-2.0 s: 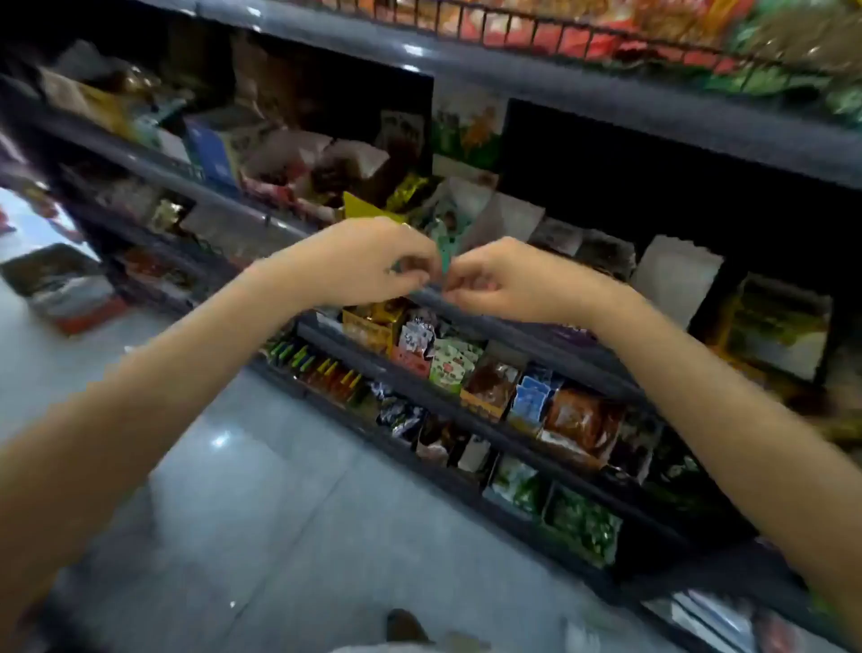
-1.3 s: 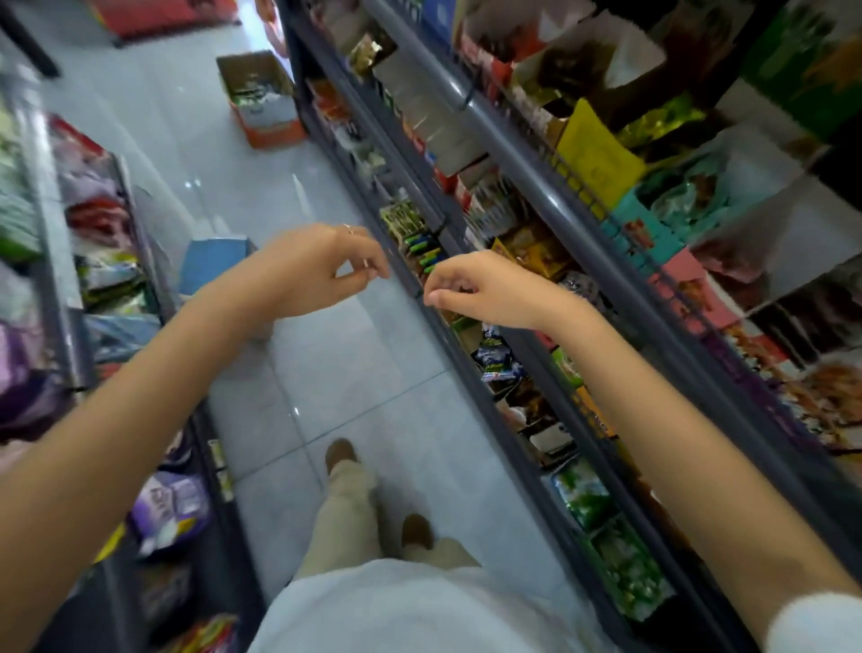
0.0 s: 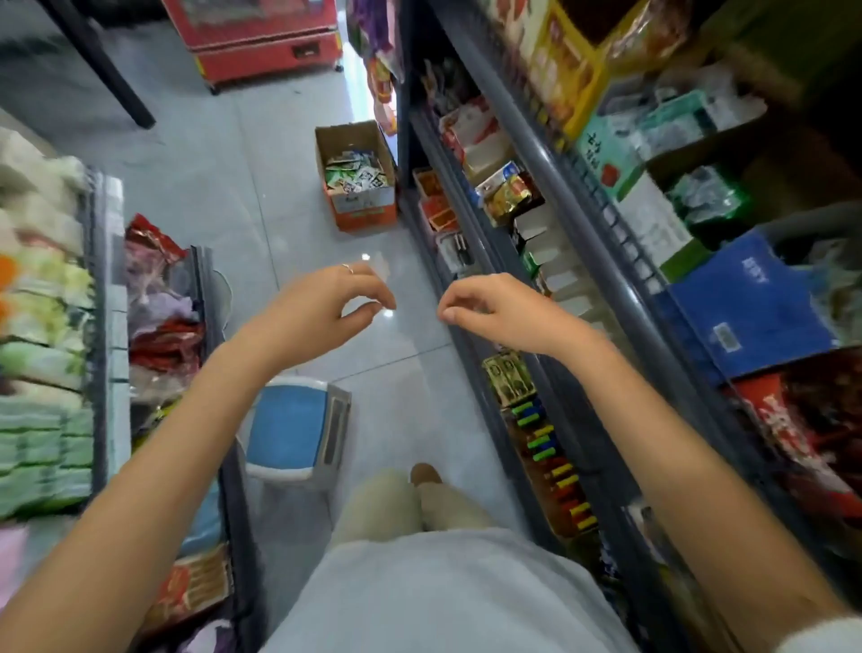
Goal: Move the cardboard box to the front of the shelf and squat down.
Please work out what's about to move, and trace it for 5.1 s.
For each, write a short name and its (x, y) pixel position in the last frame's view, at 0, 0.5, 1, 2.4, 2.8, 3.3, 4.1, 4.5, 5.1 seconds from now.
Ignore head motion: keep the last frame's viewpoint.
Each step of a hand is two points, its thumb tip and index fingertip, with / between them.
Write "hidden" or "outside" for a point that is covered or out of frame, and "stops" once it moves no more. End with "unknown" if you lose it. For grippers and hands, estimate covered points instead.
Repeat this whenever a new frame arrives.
cardboard box of snacks: (357, 175) (357, 175) (357, 175) (357, 175) (357, 175) (357, 175) (358, 173) (355, 177) (287, 117)
left hand: (376, 302)/(396, 308) (279, 134)/(294, 138) (259, 29)/(272, 31) outside outside outside (338, 130)/(342, 130) (337, 122)/(336, 127) (291, 49)/(288, 48)
right hand: (445, 312)/(438, 317) (344, 130)/(339, 140) (312, 25)/(310, 35) outside outside (313, 52)/(312, 55) (354, 188)/(362, 196) (357, 197)/(360, 204) (265, 136)/(257, 133)

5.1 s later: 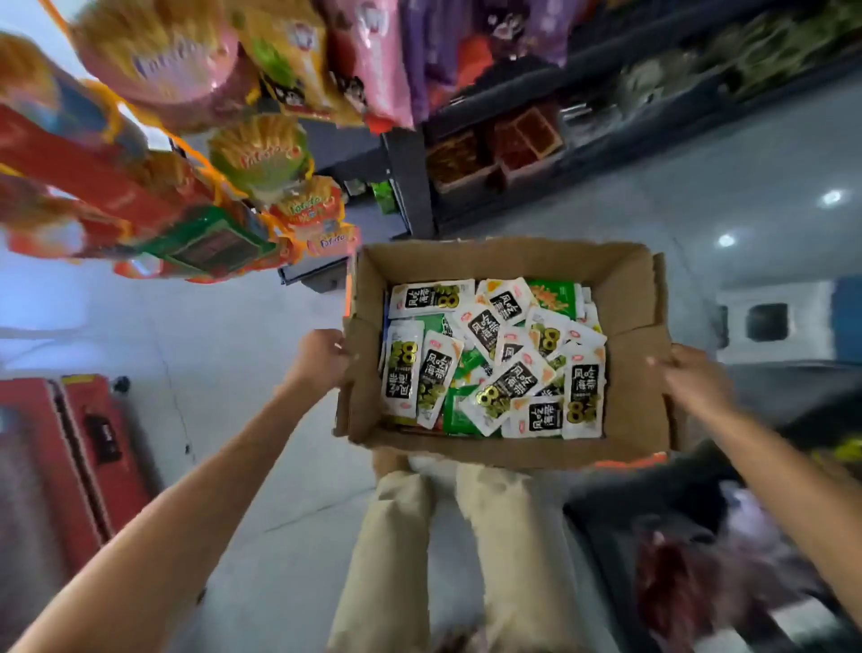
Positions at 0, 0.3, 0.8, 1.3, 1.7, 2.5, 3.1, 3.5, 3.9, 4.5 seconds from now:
cardboard box of snacks: (502, 354) (664, 346) (818, 212) outside outside outside outside outside outside (787, 156)
left hand: (341, 362)/(348, 366) (435, 310)/(429, 324) (582, 203)/(585, 213) (774, 67)/(794, 80) outside outside outside outside (861, 124)/outside (722, 174)/(719, 178)
right hand: (648, 358)/(647, 375) outside outside outside outside outside outside outside outside (840, 125)/(847, 126)

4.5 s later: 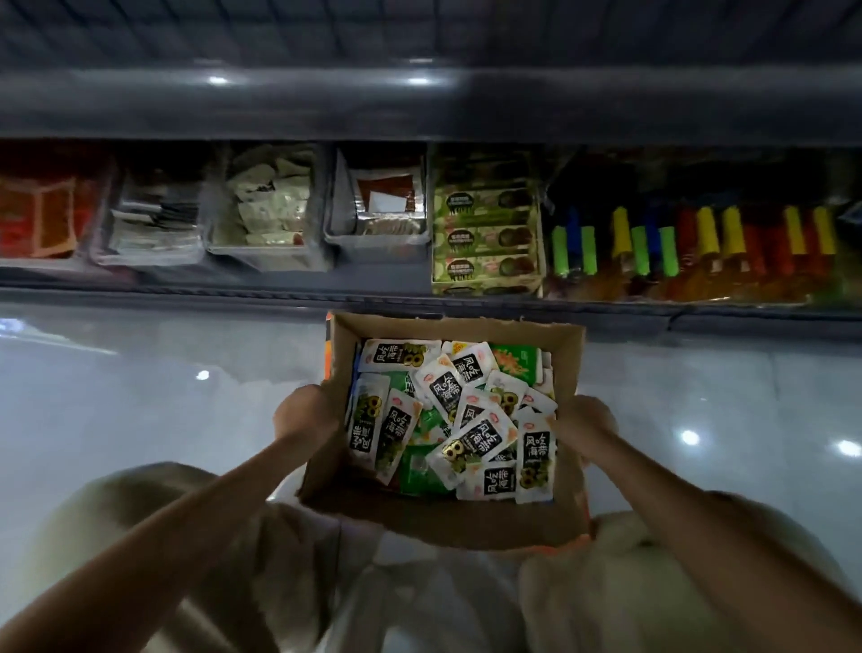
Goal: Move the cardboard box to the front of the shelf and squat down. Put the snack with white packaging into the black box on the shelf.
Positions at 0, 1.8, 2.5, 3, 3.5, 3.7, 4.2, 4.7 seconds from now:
cardboard box of snacks: (451, 428) (430, 454) (384, 440) stops
white seaweed snack packet: (444, 389) (444, 389) (401, 382) (387, 360) (321, 344) (316, 330) (290, 335) (250, 286)
white seaweed snack packet: (471, 446) (471, 446) (471, 446) (471, 446) (471, 446) (471, 446) (416, 379) (325, 302)
left hand: (326, 407)/(323, 412) (314, 441)/(314, 424) (298, 349)/(311, 325) (303, 391)/(308, 351) (295, 400)/(287, 373) (286, 388)/(279, 350) (264, 389)/(215, 307) (181, 346)/(209, 311)
right hand: (557, 420)/(565, 428) (552, 418)/(564, 405) (376, 407)/(411, 358) (364, 363)/(373, 341) (411, 421)/(422, 401) (437, 465)/(442, 409) (395, 406)/(401, 388) (243, 307)/(243, 277)

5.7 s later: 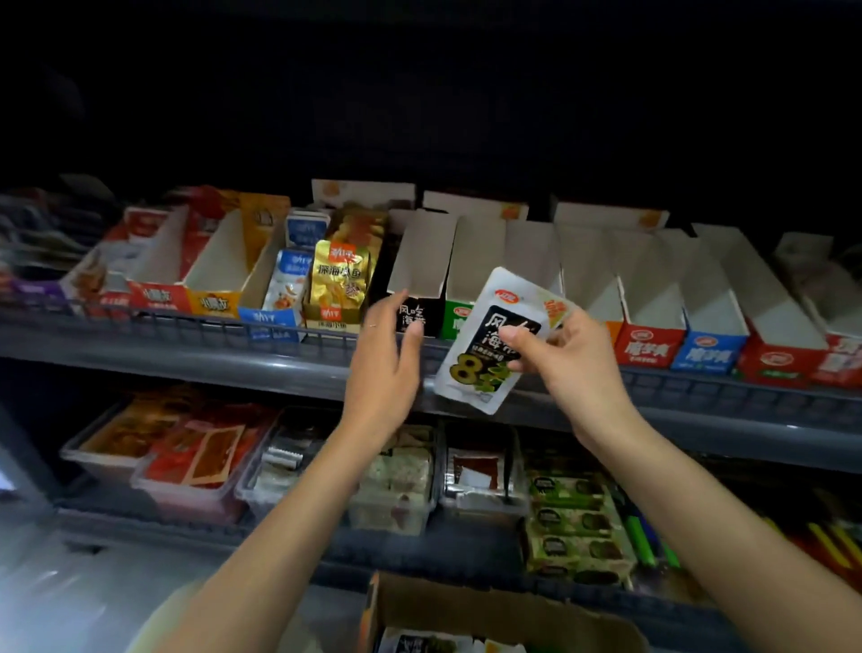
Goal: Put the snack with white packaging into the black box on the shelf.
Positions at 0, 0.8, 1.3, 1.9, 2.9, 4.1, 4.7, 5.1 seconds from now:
white seaweed snack packet: (496, 342) (476, 199) (407, 244) (412, 251) (411, 245) hidden hidden hidden
white seaweed snack packet: (498, 342) (485, 205) (415, 250) (417, 254) (416, 247) hidden hidden hidden
left hand: (427, 322)/(412, 286) (420, 336)/(408, 328) (417, 336)/(412, 330) (416, 329)/(415, 327) (415, 332)/(417, 326) (465, 640)/(473, 631) outside outside
right hand: (501, 323)/(511, 296) (492, 202)/(505, 179) (413, 234)/(426, 214) (436, 239)/(430, 203) (418, 291)/(413, 241) (568, 630)/(566, 634) outside outside

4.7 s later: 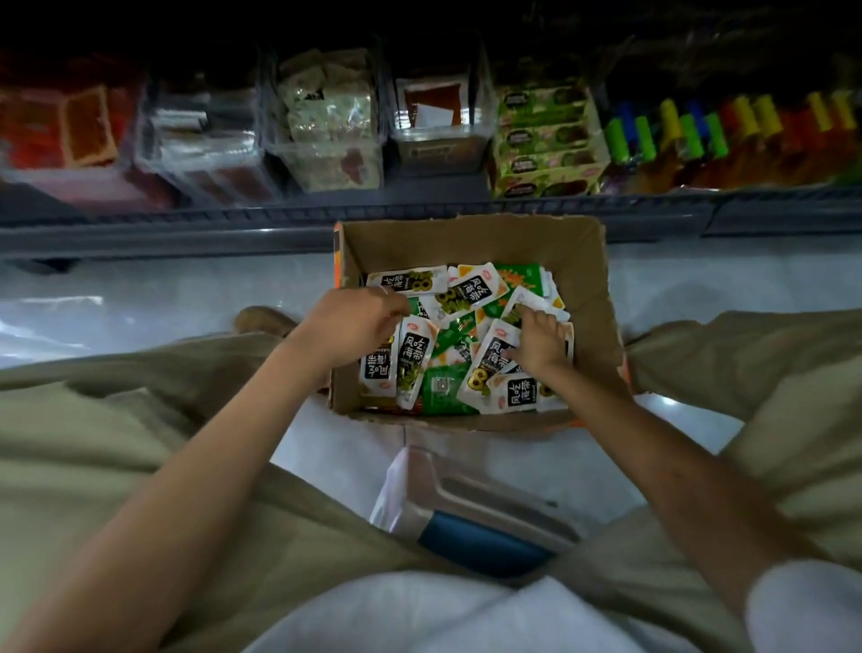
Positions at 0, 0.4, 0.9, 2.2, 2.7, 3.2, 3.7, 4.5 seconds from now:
white seaweed snack packet: (490, 365) (456, 315) (426, 297) (413, 255) (429, 302) (529, 52) hidden outside
white seaweed snack packet: (555, 377) (555, 377) (555, 377) (438, 296) (434, 301) (528, 53) hidden outside
left hand: (401, 308)/(412, 300) (415, 336)/(422, 293) (411, 314)/(423, 254) (408, 266)/(393, 221) (427, 304)/(434, 237) (477, 139)/(495, 91) outside outside
right hand: (501, 350)/(521, 313) (472, 304)/(469, 284) (521, 347)/(518, 324) (444, 251)/(446, 247) (445, 242)/(434, 237) outside outside outside

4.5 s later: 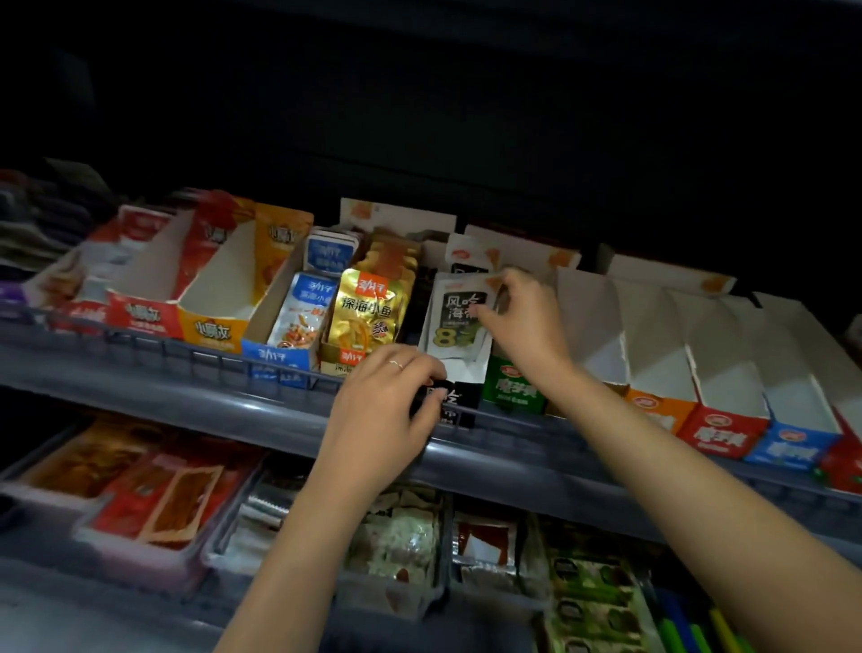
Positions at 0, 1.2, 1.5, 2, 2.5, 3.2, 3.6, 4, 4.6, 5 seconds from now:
white seaweed snack packet: (461, 318) (461, 296) (458, 291) (459, 291) (472, 321) hidden hidden hidden hidden hidden
white seaweed snack packet: (461, 318) (461, 296) (458, 291) (459, 291) (472, 321) hidden hidden hidden hidden hidden
left hand: (440, 387)/(439, 379) (425, 399)/(440, 380) (428, 399)/(440, 378) (425, 397)/(439, 374) (458, 417)/(466, 404) outside outside outside outside outside
right hand: (469, 304)/(484, 287) (476, 313)/(447, 289) (464, 323)/(441, 284) (459, 320)/(439, 283) (534, 393)/(515, 387) outside outside outside outside outside

